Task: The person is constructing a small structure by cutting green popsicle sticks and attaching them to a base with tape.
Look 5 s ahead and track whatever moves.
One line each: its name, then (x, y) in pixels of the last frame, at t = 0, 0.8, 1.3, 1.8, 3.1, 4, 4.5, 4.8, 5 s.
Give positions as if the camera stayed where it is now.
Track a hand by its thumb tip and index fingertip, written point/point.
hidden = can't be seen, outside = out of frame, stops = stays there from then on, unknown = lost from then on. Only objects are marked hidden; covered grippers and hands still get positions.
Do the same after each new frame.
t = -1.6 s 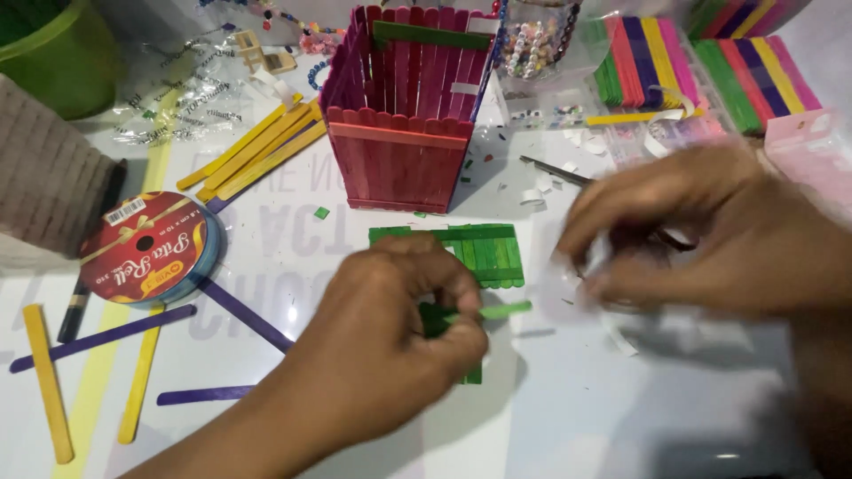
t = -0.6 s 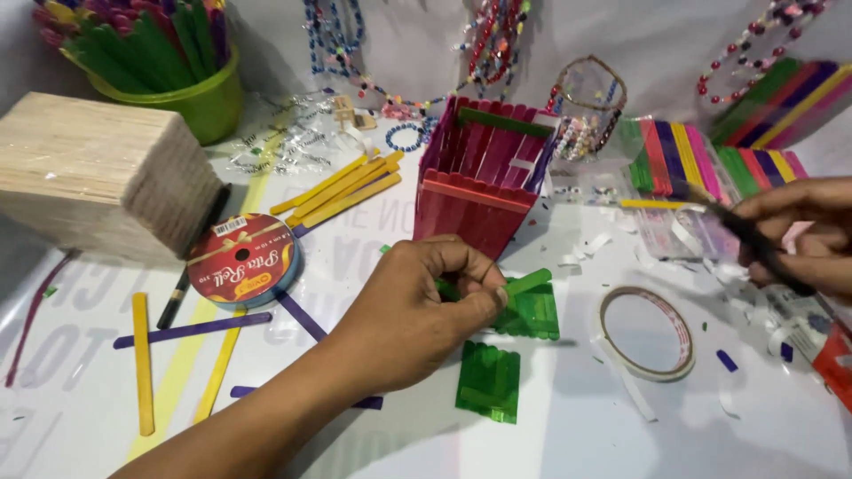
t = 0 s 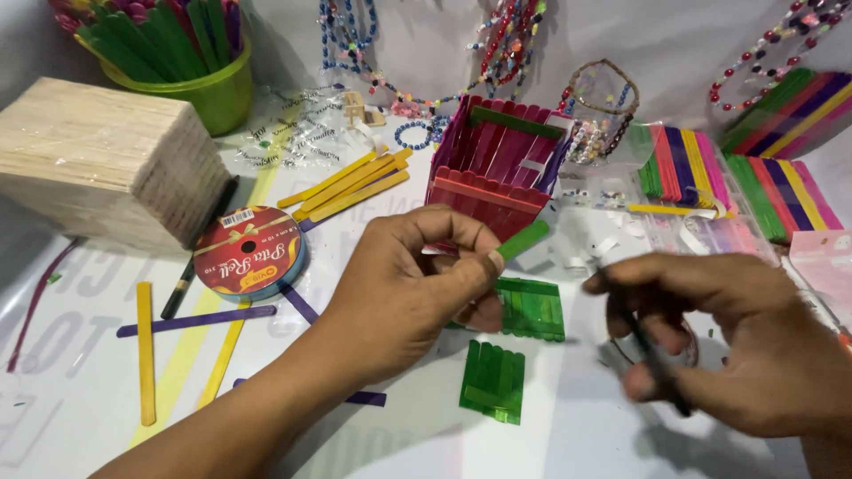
green popsicle stick piece: (506, 251) (515, 253) (518, 254) (521, 258) hidden (517, 293) (517, 291) (518, 294) (523, 308)
black-handled scissors: (642, 339) (558, 298) (553, 300) (552, 301) (710, 250) (701, 250) (688, 231) (690, 238) (679, 238)
left hand: (501, 258)/(499, 264) (494, 274)/(498, 276) (507, 269)/(499, 282) (502, 279)/(496, 288) (658, 225)/(664, 228) (512, 304)/(524, 284) (514, 309)/(520, 282) (513, 307)/(520, 290) (516, 311)/(521, 308)
right hand: (615, 387)/(601, 279) (571, 396)/(568, 297) (564, 405)/(562, 300) (550, 387)/(568, 309) (681, 308)/(711, 277) (700, 321)/(759, 264) (705, 290)/(740, 270) (708, 270)/(749, 280) (678, 326)/(662, 285)

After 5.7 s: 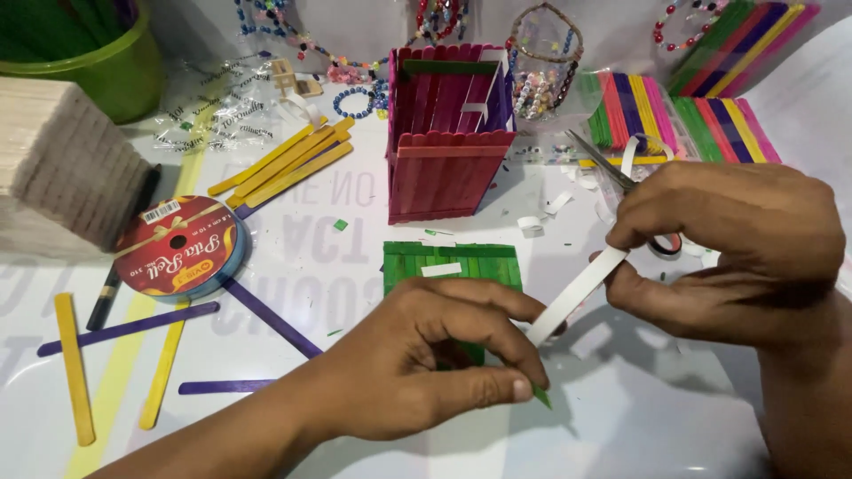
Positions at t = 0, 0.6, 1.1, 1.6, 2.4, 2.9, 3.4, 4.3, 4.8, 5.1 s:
green popsicle stick piece: (541, 394) (430, 246) (542, 425) (495, 304) (503, 261) (483, 279) (482, 269) (470, 249) (478, 249) (509, 256)
white tape roll: (578, 295) (511, 234) (602, 363) (628, 270) (619, 312) (610, 285) (564, 268) (606, 276) (555, 271) (596, 280)
left hand: (529, 386)/(539, 381) (427, 253)/(442, 249) (529, 432)/(548, 414) (485, 322)/(487, 305) (492, 282)/(500, 269) (489, 298)/(492, 260) (531, 313)/(519, 285) (475, 272)/(493, 228) (460, 246)/(472, 221) (478, 262)/(483, 240)
right hand: (601, 247)/(621, 242) (607, 259)/(628, 201) (611, 402)/(568, 331) (695, 282)/(672, 244) (646, 333)/(610, 280) (674, 282)/(647, 273) (609, 302)/(587, 277) (645, 259)/(634, 233) (570, 257)/(569, 248) (559, 272)/(569, 260)

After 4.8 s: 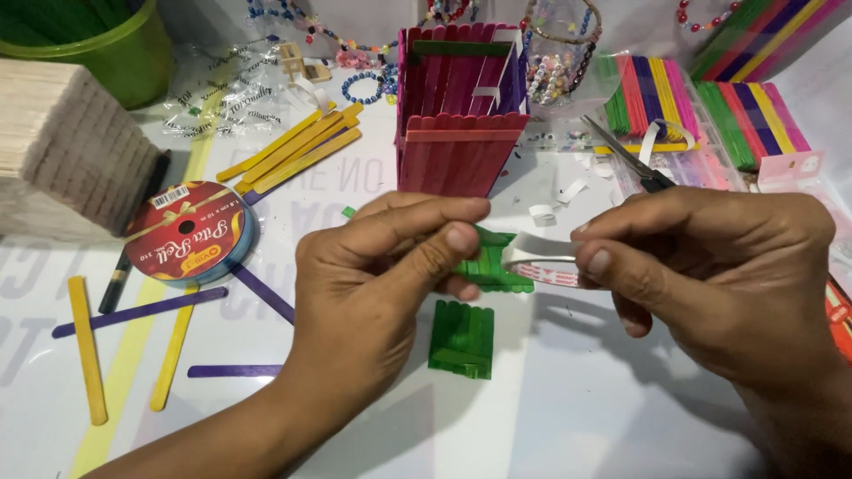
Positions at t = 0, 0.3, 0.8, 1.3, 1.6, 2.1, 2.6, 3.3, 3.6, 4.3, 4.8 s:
green popsicle stick piece: (486, 237) (519, 245) (547, 263) (547, 274) (545, 275) (517, 259) (519, 263) (523, 256) (529, 268) (538, 321) (516, 326)
white tape roll: (566, 262) (606, 271) (615, 280) (613, 287) (608, 284) (604, 276) (605, 275) (592, 275) (593, 284) (629, 298) (608, 304)
left hand: (467, 234)/(480, 208) (485, 251)/(491, 228) (510, 298)/(533, 251) (502, 301)/(525, 261) (491, 294)/(510, 277) (485, 259)/(503, 240) (496, 271)/(500, 249) (482, 261)/(461, 234) (487, 277)/(454, 262) (537, 340)/(538, 341) (546, 330)/(540, 339)
right hand: (582, 247)/(581, 238) (571, 262)/(582, 250) (583, 262)/(588, 258) (572, 279)/(580, 273) (565, 277)/(574, 267) (547, 263)/(566, 247) (548, 264)/(560, 251) (549, 263)/(567, 260) (564, 269)/(576, 256) (563, 316)/(574, 319) (545, 317)/(554, 311)

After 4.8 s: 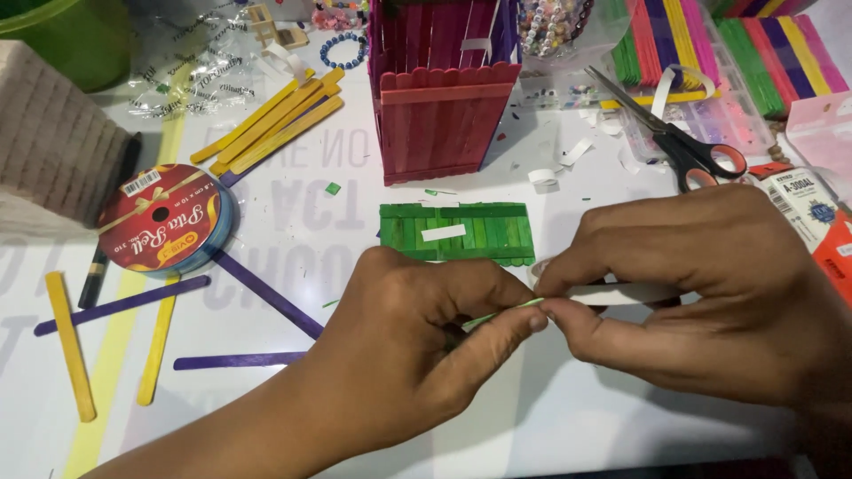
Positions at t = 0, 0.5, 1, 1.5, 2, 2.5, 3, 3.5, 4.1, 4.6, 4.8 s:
green popsicle stick piece: (506, 311) (525, 304) (543, 331) (494, 262) (478, 221) (460, 192) (422, 167) (450, 203) (451, 203) (467, 224) (476, 241)
black-handled scissors: (663, 132) (663, 132) (663, 132) (665, 135) (788, 58) (807, 88) (595, 255) (609, 306) (558, 273) (546, 272) (539, 268)
white tape roll: (610, 283) (580, 248) (595, 283) (530, 211) (510, 180) (498, 152) (455, 109) (486, 147) (462, 136) (474, 145) (472, 144)
yellow popsicle stick: (658, 100) (658, 100) (658, 100) (658, 100) outside (523, 378) stops
left hand: (538, 317)/(532, 325) (538, 306)/(543, 322) (544, 353)/(554, 355) (493, 282)/(493, 286) (480, 240)/(482, 241) (453, 209)/(468, 214) (420, 187)/(435, 183) (444, 218)/(452, 229) (444, 217)/(448, 221) (458, 228)/(461, 243) (468, 246)/(473, 239)
right hand: (538, 300)/(548, 293) (560, 292)/(550, 269) (714, 163)/(710, 95) (691, 196)/(715, 165) (779, 21)/(843, 40) (814, 172)/(724, 151) (620, 391)/(588, 294) (669, 424)/(615, 327) (582, 377)/(563, 286) (551, 366)/(570, 290) (541, 345)/(587, 295)

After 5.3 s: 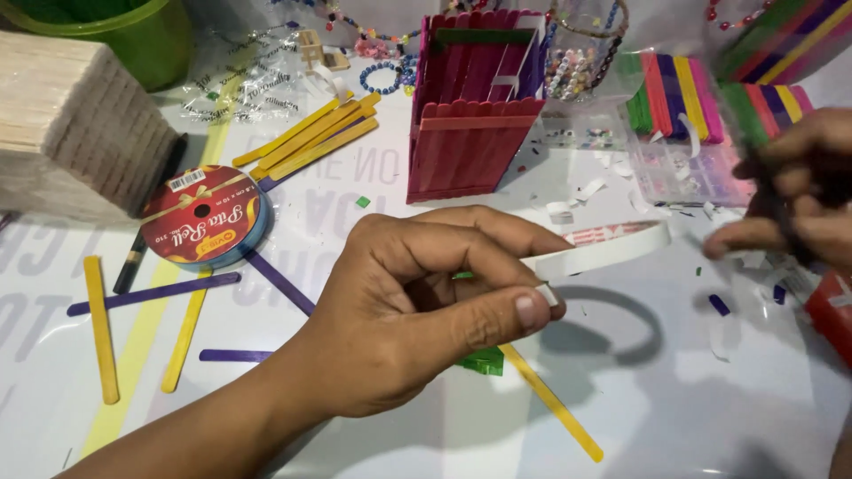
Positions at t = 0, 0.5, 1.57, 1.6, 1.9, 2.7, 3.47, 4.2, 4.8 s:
green popsicle stick piece: (546, 294) (516, 269) (490, 253) (491, 254) (516, 291) (522, 289) (531, 297) (551, 290) (554, 281)
black-handled scissors: (762, 173) (646, 215) (618, 208) stops
white tape roll: (596, 249) (577, 231) (561, 212) (562, 212) (584, 259) (638, 302) hidden hidden (647, 330)
yellow popsicle stick: (550, 397) (550, 397) (629, 319) (639, 305) (633, 222) stops
left hand: (546, 308)/(547, 306) (512, 288)/(519, 280) (486, 271)/(497, 264) (486, 270)/(498, 264) (512, 304)/(518, 303) (520, 301)/(523, 312) (526, 306)/(526, 326) (525, 297)/(525, 329) (525, 288)/(543, 308)
right hand: (772, 146)/(782, 166) (659, 290)/(705, 234) (607, 329)/(647, 349) (627, 317)/(657, 339) (652, 365)/(609, 216) (636, 387)/(647, 351) (540, 295)/(538, 293) (543, 296)/(547, 296) (583, 302)/(549, 273)

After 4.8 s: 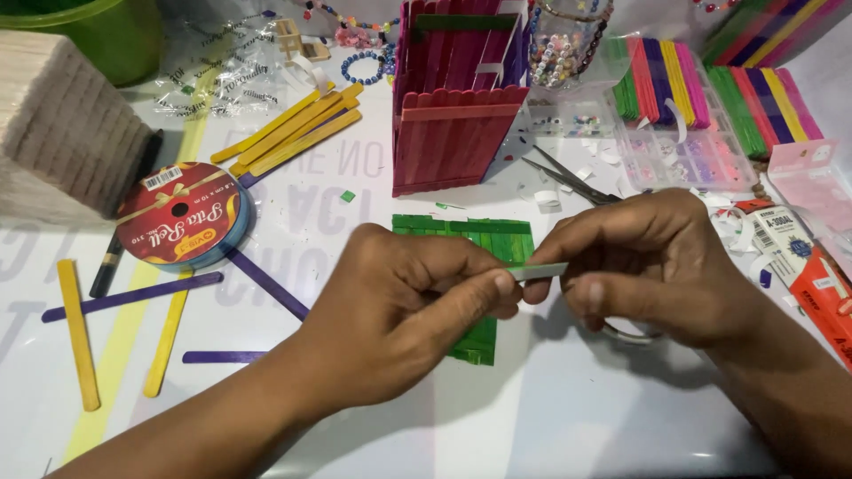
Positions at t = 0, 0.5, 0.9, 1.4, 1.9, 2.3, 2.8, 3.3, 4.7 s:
green popsicle stick piece: (537, 271) (526, 269) (535, 283) (551, 285) (548, 285) (547, 289) (549, 299) (549, 297) (517, 275)
left hand: (506, 280)/(526, 299) (522, 287)/(529, 278) (514, 284)/(531, 293) (519, 307)/(530, 296) (520, 301)/(516, 294) (511, 299)/(528, 295) (514, 312)/(532, 304) (512, 317)/(523, 303) (521, 293)/(524, 272)
right hand: (567, 292)/(532, 264) (539, 270)/(543, 270) (552, 286)/(550, 291) (534, 286)/(547, 295) (525, 288)/(537, 290) (536, 296)/(538, 301) (544, 305)/(547, 307) (535, 303)/(543, 308) (547, 273)/(549, 240)

